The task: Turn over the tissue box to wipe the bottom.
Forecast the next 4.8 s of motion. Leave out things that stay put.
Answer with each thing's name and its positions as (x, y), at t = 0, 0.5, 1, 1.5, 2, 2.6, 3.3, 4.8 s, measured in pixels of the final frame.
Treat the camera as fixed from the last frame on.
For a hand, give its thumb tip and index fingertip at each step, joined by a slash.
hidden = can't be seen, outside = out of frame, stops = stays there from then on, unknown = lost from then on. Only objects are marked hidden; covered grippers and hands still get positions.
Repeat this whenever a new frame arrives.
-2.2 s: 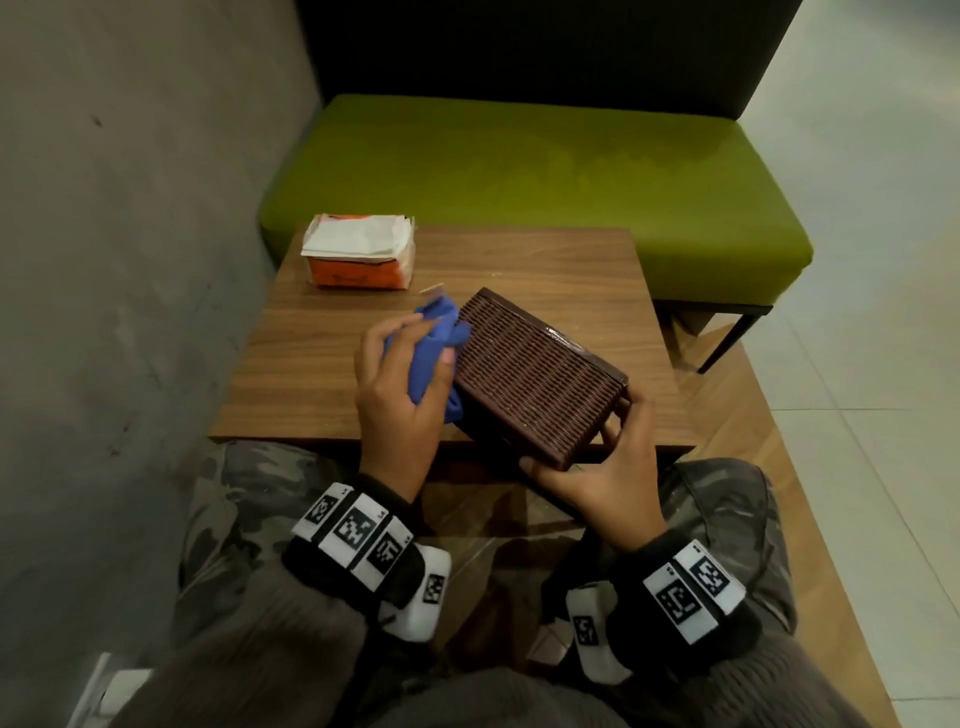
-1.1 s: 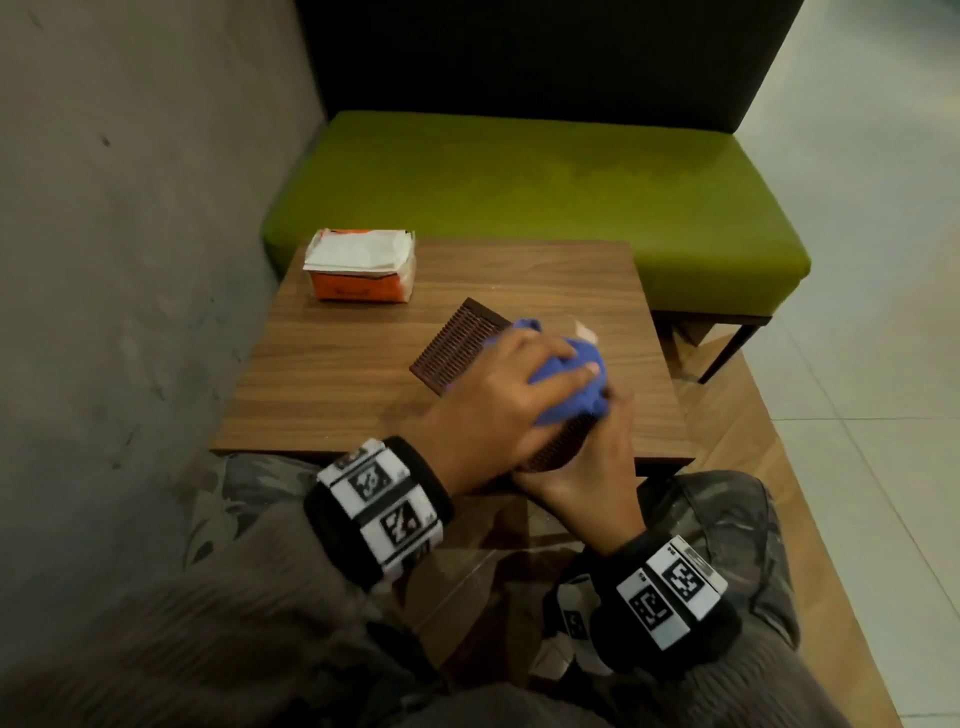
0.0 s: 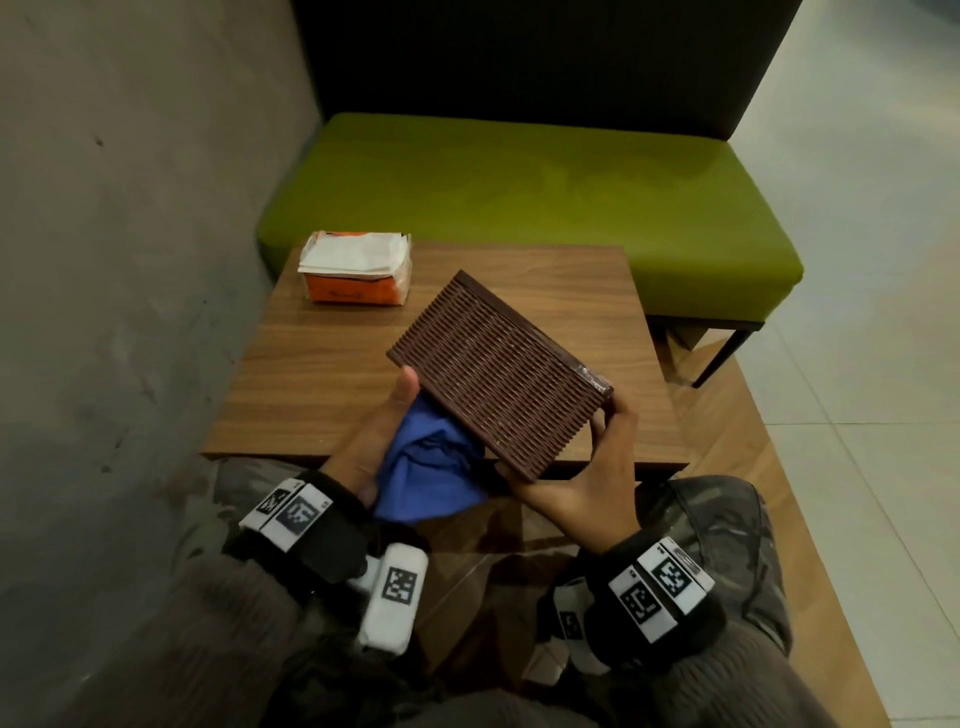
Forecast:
brown woven tissue box: (499, 374) (484, 354) (493, 390) (478, 390) (496, 401) (495, 384) (511, 380) (502, 424)
blue cloth: (429, 462) (432, 429) (359, 370) (524, 371) (460, 329) (498, 401) (494, 403) (451, 370)
left hand: (435, 366)/(484, 391) (502, 432)/(409, 322) (354, 321)/(325, 308) (550, 398)/(556, 364) (475, 336)/(469, 319) (515, 427)/(527, 391) (523, 430)/(534, 382) (469, 324)/(477, 321)
right hand: (499, 467)/(586, 373) (462, 442)/(573, 326) (492, 473)/(554, 365) (479, 473)/(544, 361) (484, 472)/(548, 365) (490, 458)/(551, 369) (497, 474)/(565, 372) (505, 510)/(567, 395)

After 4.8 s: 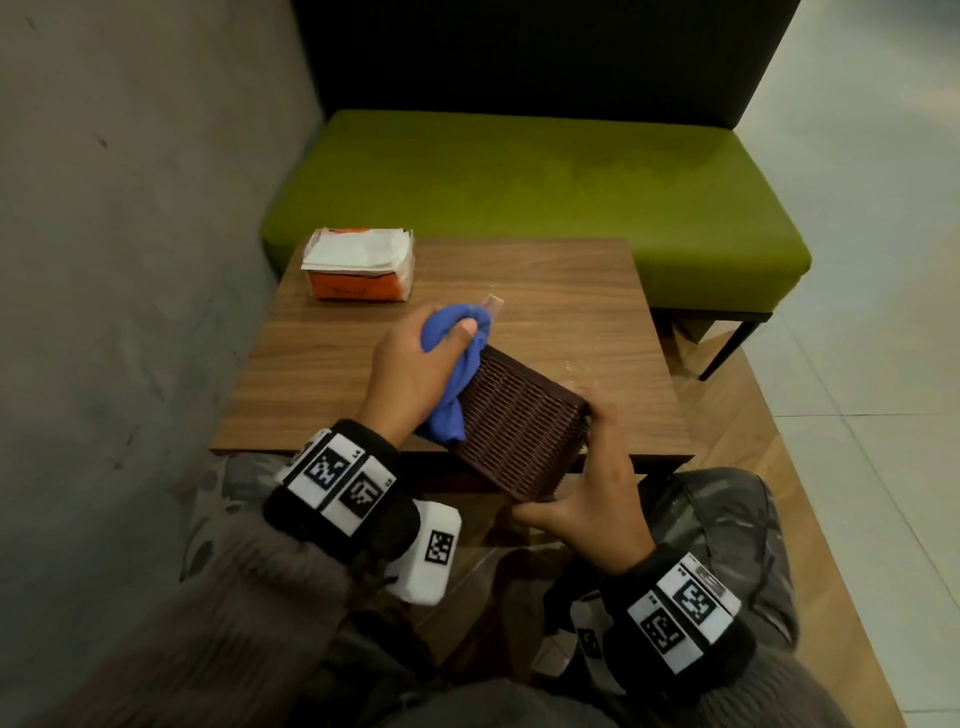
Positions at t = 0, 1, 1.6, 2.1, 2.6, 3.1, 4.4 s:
brown woven tissue box: (504, 417) (475, 371) (476, 367) (465, 381) (460, 379) (473, 383) (465, 369)
blue cloth: (453, 365) (389, 398) (412, 379) (487, 353) (464, 338) (391, 311) (517, 399)
left hand: (470, 318)/(478, 315) (434, 424)/(455, 303) (474, 408)/(489, 293) (513, 386)/(515, 321) (497, 349)/(496, 318) (406, 308)/(403, 298) (545, 422)/(553, 388)
right hand: (508, 502)/(568, 388) (507, 445)/(590, 295) (484, 436)/(537, 330) (477, 448)/(538, 348) (472, 452)/(541, 348) (489, 459)/(557, 357) (498, 427)/(545, 356)

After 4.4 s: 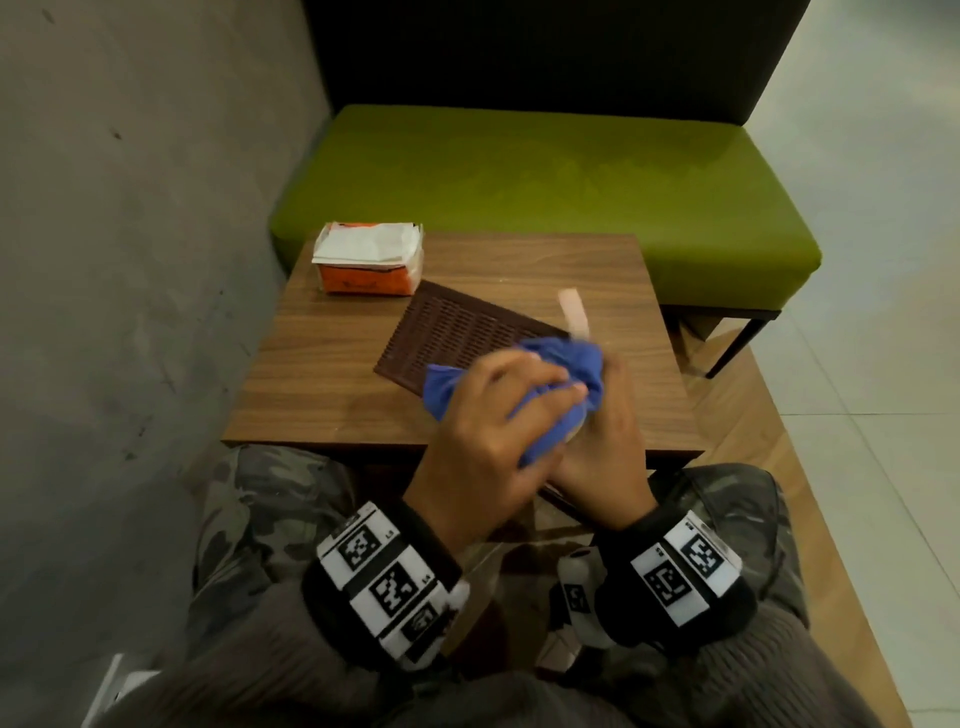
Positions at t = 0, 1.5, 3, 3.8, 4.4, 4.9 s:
brown woven tissue box: (480, 360) (526, 377) (485, 383) (520, 380) (512, 389) (500, 381)
blue cloth: (533, 390) (474, 304) (455, 420) (417, 370) (459, 342) (515, 375)
left hand: (560, 413)/(569, 379) (506, 318)/(500, 291) (476, 442)/(519, 311) (439, 334)/(411, 291) (479, 347)/(471, 310) (534, 386)/(539, 342)
right hand: (513, 418)/(560, 347) (535, 448)/(603, 344) (465, 463)/(548, 321) (500, 439)/(581, 342) (495, 441)/(570, 346) (494, 431)/(565, 344)

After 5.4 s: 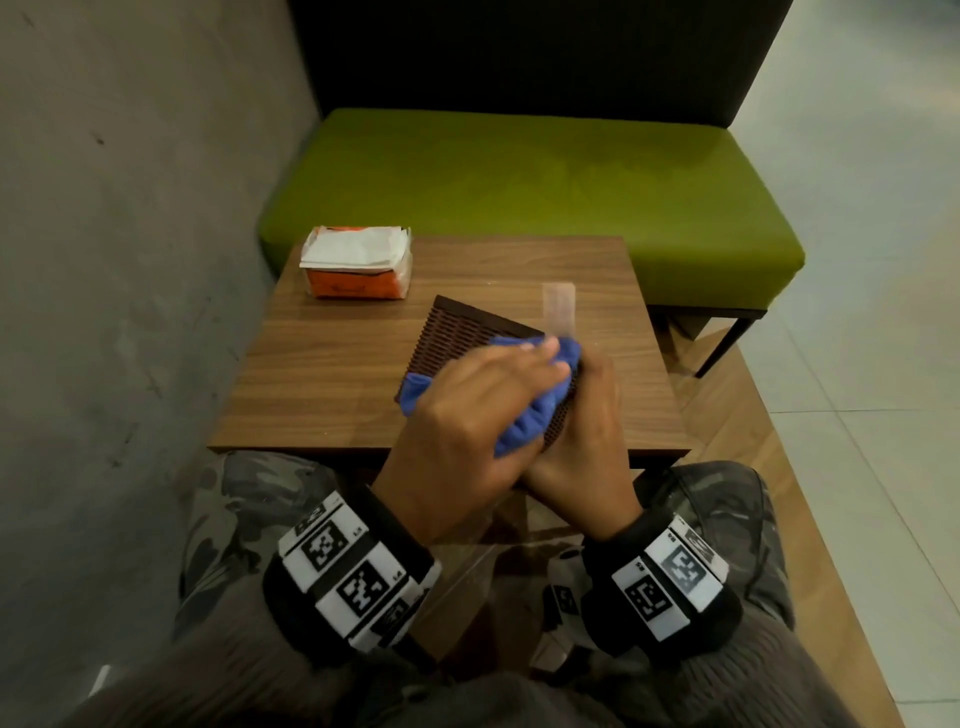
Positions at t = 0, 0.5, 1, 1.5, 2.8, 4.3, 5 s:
brown woven tissue box: (485, 369) (479, 406) (480, 393) (513, 410) (494, 382) (501, 366) (532, 397)
blue cloth: (518, 393) (502, 442) (532, 430) (483, 385) (494, 403) (499, 418) (420, 346)
left hand: (538, 408)/(555, 363) (519, 452)/(532, 422) (565, 456)/(580, 400) (502, 411)/(500, 329) (521, 420)/(512, 357) (516, 450)/(524, 409) (449, 317)/(458, 324)
right hand: (489, 421)/(545, 344) (477, 463)/(536, 377) (512, 449)/(548, 381) (498, 461)/(561, 366) (485, 439)/(548, 349) (502, 423)/(566, 344) (531, 461)/(590, 352)

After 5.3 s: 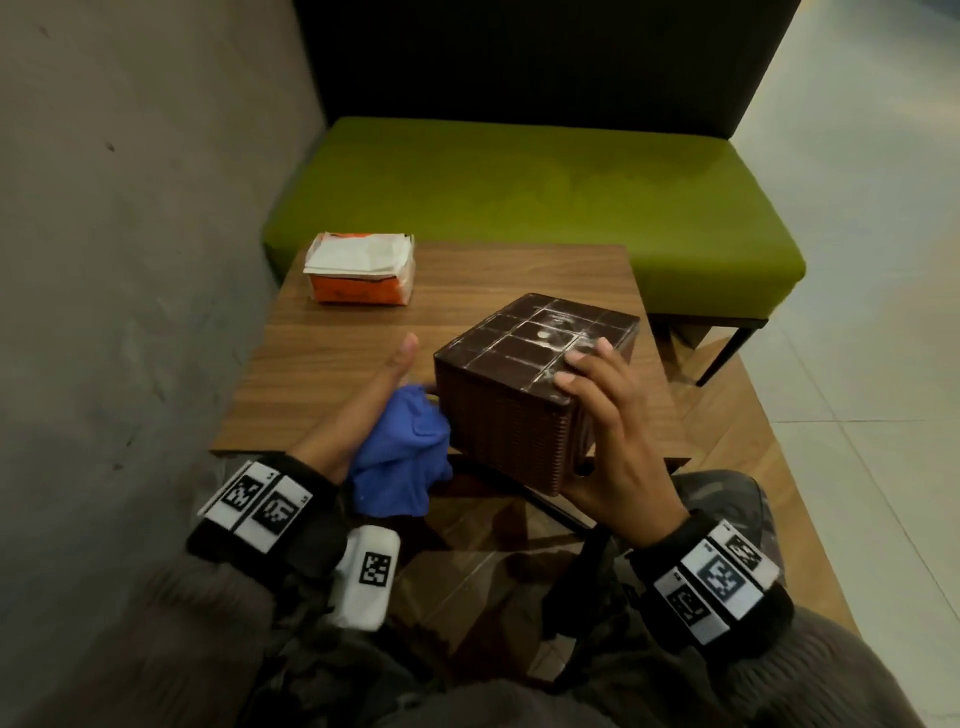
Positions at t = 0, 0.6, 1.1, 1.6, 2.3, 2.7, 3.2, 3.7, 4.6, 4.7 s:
brown woven tissue box: (533, 387) (510, 323) (538, 360) (535, 351) (549, 337) (558, 335) (548, 347) (544, 347) (551, 345) (535, 342)
blue cloth: (402, 450) (440, 462) (402, 363) (476, 411) (481, 372) (489, 404) (484, 397) (498, 401) (488, 442) (478, 403)
left hand: (426, 337)/(452, 378) (454, 375)/(480, 378) (376, 291)/(405, 315) (490, 431)/(483, 386) (501, 385)/(496, 362) (503, 414)/(500, 390) (501, 414)/(504, 384) (519, 414)/(519, 388) (505, 452)/(509, 427) (495, 405)/(496, 384)
right hand: (521, 458)/(557, 372) (603, 376)/(578, 364) (557, 407)/(579, 386) (561, 408)/(601, 364) (575, 402)/(623, 351) (588, 396)/(633, 350) (575, 390)/(627, 363) (565, 386)/(623, 358) (592, 388)/(628, 355) (561, 386)/(608, 354)

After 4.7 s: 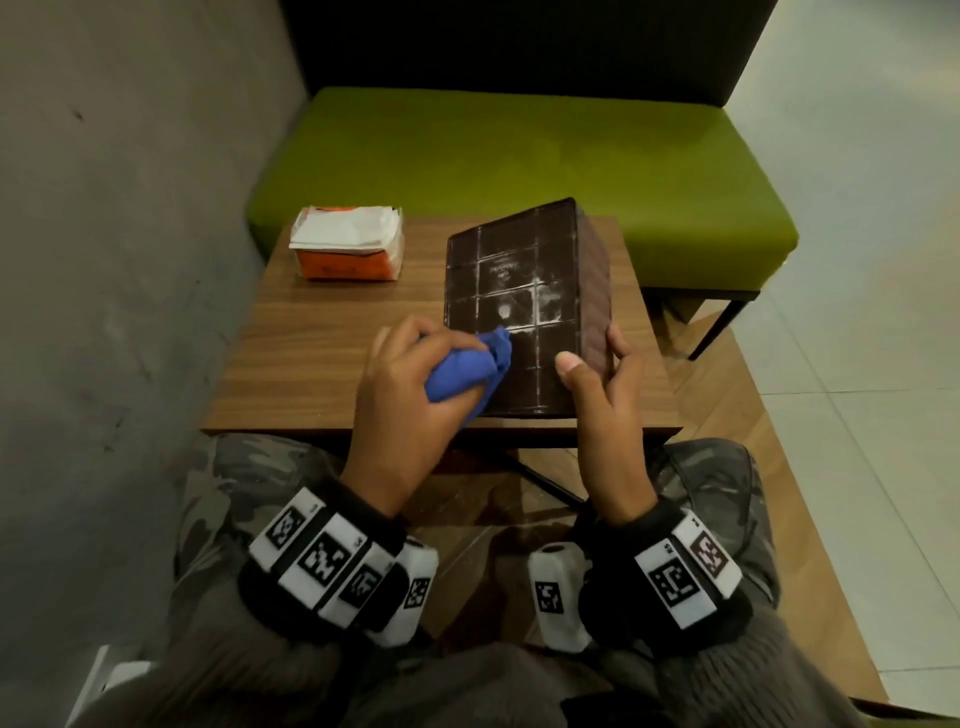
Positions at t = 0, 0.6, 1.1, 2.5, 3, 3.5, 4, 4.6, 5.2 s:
brown woven tissue box: (526, 309) (527, 317) (519, 315) (496, 343) (489, 360) (495, 348) (508, 338) (508, 347) (504, 346)
blue cloth: (470, 371) (519, 415) (508, 378) (453, 373) (457, 370) (457, 371) (456, 376) (414, 406) (471, 355)
left hand: (486, 372)/(487, 351) (541, 432)/(542, 405) (524, 380)/(527, 354) (472, 384)/(471, 360) (489, 370)/(472, 360) (487, 360)/(463, 353) (485, 361)/(458, 357) (447, 387)/(428, 384) (507, 335)/(472, 339)
right hand: (553, 351)/(600, 321) (564, 345)/(599, 324) (559, 364)/(593, 329) (523, 383)/(564, 338) (522, 389)/(560, 349) (523, 389)/(562, 334) (528, 385)/(575, 324) (549, 377)/(576, 333) (535, 377)/(574, 333)

